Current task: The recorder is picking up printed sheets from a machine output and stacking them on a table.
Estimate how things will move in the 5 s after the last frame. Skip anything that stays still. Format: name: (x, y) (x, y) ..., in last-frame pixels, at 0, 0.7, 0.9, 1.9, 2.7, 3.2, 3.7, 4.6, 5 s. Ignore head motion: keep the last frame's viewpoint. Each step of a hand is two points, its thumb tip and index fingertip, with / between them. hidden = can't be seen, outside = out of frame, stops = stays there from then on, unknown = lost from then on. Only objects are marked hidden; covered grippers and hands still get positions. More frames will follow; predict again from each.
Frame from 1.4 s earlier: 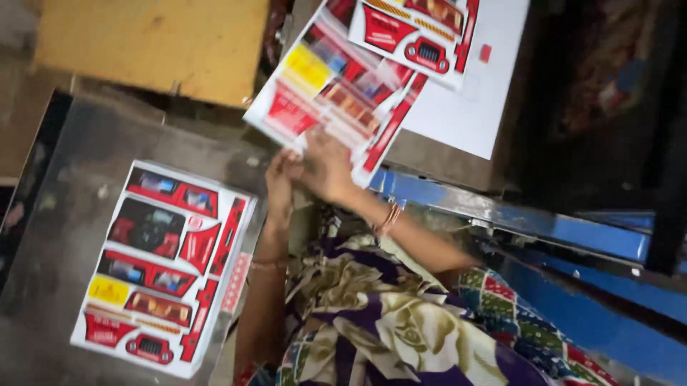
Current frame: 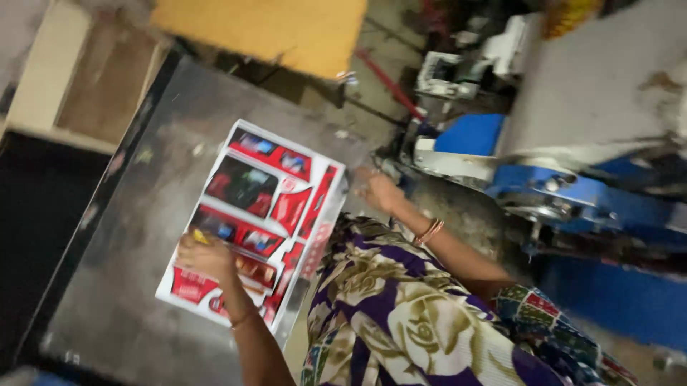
red jeep sticker sheet: outside outside (493, 27) (255, 248) (244, 232) (244, 232) (244, 232) hidden hidden
red jeep sticker sheet: hidden hidden hidden hidden hidden (611, 21) (350, 121) (267, 239) (254, 239)
left hand: (205, 231)/(188, 230) (353, 155)/(351, 146) (362, 156)/(357, 145) (180, 292)/(163, 291) (294, 198)/(281, 190) (370, 149)/(363, 135) (286, 187)/(289, 187) (190, 285)/(186, 279) (226, 240)/(217, 236)
right hand: (357, 192)/(358, 170) (661, 19)/(648, 23) (428, 94)/(457, 69) (354, 205)/(333, 169) (412, 187)/(413, 174) (663, 25)/(650, 24) (333, 188)/(333, 159) (354, 199)/(341, 168) (375, 205)/(371, 180)

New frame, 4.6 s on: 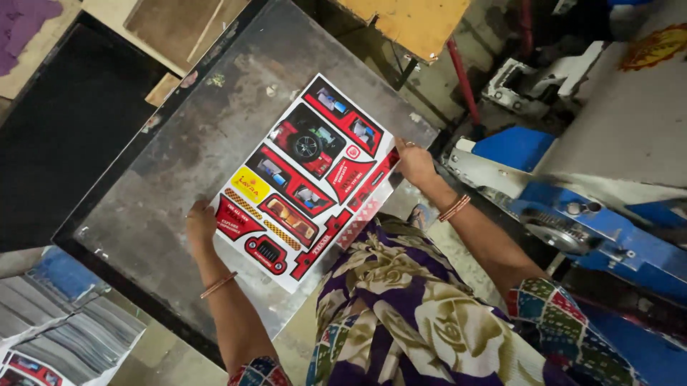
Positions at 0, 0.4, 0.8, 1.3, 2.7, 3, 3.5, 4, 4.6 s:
red jeep sticker sheet: hidden hidden hidden outside (324, 188) (335, 170) (335, 170) (335, 170) hidden
red jeep sticker sheet: hidden hidden hidden hidden hidden hidden outside (502, 79) (301, 218)
left hand: (210, 207)/(206, 201) (266, 171)/(258, 163) (394, 133)/(390, 119) (462, 128)/(460, 115) (217, 197)/(213, 200) (342, 148)/(329, 141) (420, 137)/(419, 129) (402, 141)/(404, 129) (208, 257)/(198, 254)
right hand: (399, 170)/(397, 135) (421, 180)/(425, 154) outside/(681, 154) (541, 86)/(581, 72) (408, 172)/(411, 142) (466, 181)/(469, 168) outside (422, 159)/(440, 123) (376, 219)/(366, 188)

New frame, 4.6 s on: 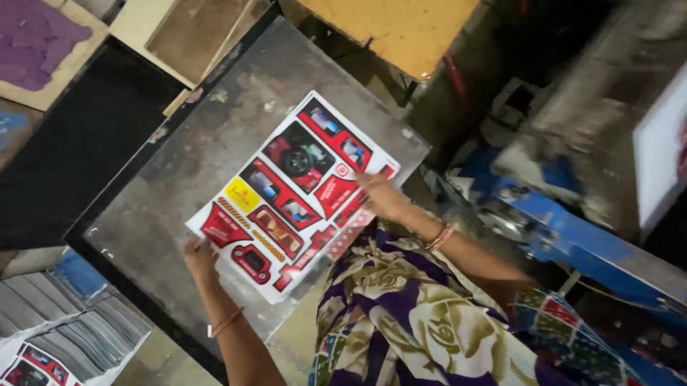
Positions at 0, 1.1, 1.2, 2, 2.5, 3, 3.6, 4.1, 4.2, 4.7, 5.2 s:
red jeep sticker sheet: (292, 196) (278, 173) (278, 173) (278, 173) hidden hidden hidden hidden hidden hidden hidden
red jeep sticker sheet: hidden hidden hidden (396, 99) (309, 189) (311, 181) (304, 169) (304, 169) (304, 169) hidden hidden
red jeep sticker sheet: hidden hidden hidden hidden hidden hidden hidden (679, 46) (609, 46) (296, 179) (332, 184)
left hand: (209, 234)/(200, 231) (396, 133)/(396, 117) (400, 121)/(400, 108) (309, 143)/(302, 146) (218, 223)/(207, 216) (224, 195)/(224, 190) (401, 137)/(397, 120) (470, 128)/(470, 118) (465, 128)/(465, 114) (227, 222)/(221, 218) (237, 198)/(234, 191)
right hand: (365, 202)/(356, 172) (601, 153)/(596, 160) outside (397, 158)/(405, 132) (379, 202)/(375, 157) (401, 175)/(404, 138) outside (568, 87)/(612, 76) (502, 109)/(535, 84) (369, 192)/(362, 172) (424, 182)/(427, 141)

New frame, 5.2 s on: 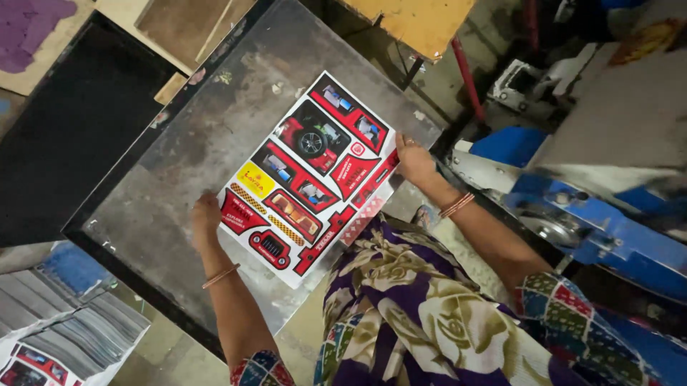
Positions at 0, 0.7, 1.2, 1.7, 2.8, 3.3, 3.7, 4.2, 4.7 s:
red jeep sticker sheet: (306, 179) (290, 169) (290, 169) (290, 169) hidden hidden hidden hidden hidden
red jeep sticker sheet: hidden hidden outside (409, 95) (305, 198) (257, 192) (257, 192) (257, 192) hidden
red jeep sticker sheet: hidden hidden hidden hidden hidden hidden outside (367, 62) (298, 204)
left hand: (212, 198)/(208, 191) (379, 129)/(374, 112) (435, 124)/(437, 109) (322, 144)/(316, 145) (221, 207)/(213, 205) (421, 142)/(419, 123) (447, 141)/(447, 126) (284, 163)/(271, 162) (198, 234)/(181, 230)
right hand: (398, 173)/(399, 132) (525, 158)/(515, 162) outside (408, 154)/(418, 122) (399, 189)/(406, 153) (627, 160)/(613, 164) outside (398, 162)/(400, 144) (377, 209)/(374, 175)

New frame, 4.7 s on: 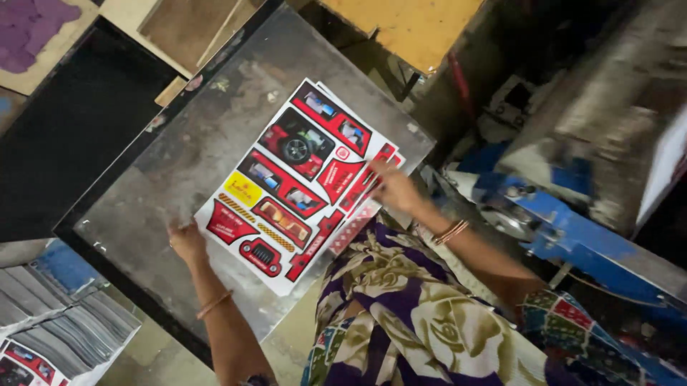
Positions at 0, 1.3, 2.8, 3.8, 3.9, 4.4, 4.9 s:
red jeep sticker sheet: (295, 188) (301, 155) hidden hidden hidden hidden hidden
red jeep sticker sheet: hidden hidden (312, 187) (246, 186) (246, 186) (246, 186) hidden
red jeep sticker sheet: hidden hidden hidden hidden outside (443, 62) (296, 192)
left hand: (196, 219)/(180, 214) (395, 127)/(393, 116) (218, 196)/(219, 194) (417, 122)/(416, 110) (432, 127)/(434, 115) (330, 134)/(326, 134) (208, 226)/(194, 220)
right hand: (373, 196)/(371, 162) outside (400, 173)/(406, 141) outside outside (427, 143)/(431, 123) (374, 204)/(365, 165)

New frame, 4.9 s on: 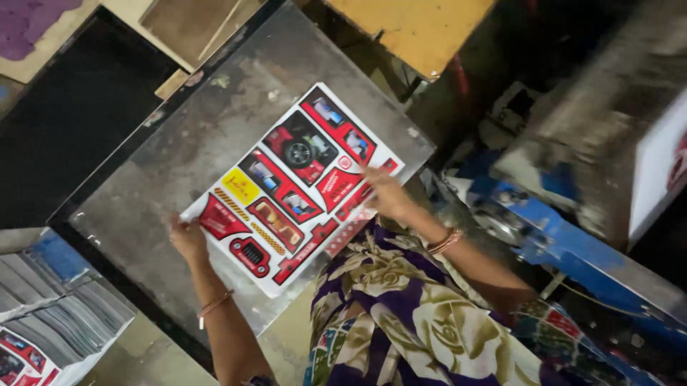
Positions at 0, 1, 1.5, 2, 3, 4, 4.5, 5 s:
red jeep sticker sheet: (290, 190) (302, 177) (302, 177) (302, 177) hidden hidden hidden hidden
red jeep sticker sheet: hidden hidden outside (382, 112) (293, 191) (218, 192) (218, 192) hidden
red jeep sticker sheet: hidden hidden hidden hidden hidden (678, 90) (352, 126) (271, 199)
left hand: (198, 218)/(183, 211) (377, 140)/(374, 123) (415, 137)/(416, 124) (294, 144)/(281, 143) (198, 194)/(198, 192) (399, 146)/(393, 132) (271, 170)/(263, 174) (176, 222)/(152, 214)
right hand: (366, 205)/(360, 166) (499, 185)/(496, 185) (685, 120)/(686, 118) (399, 168)/(407, 141) (390, 190)/(398, 157) (653, 108)/(656, 107) (366, 184)/(369, 161) (357, 209)/(351, 167)

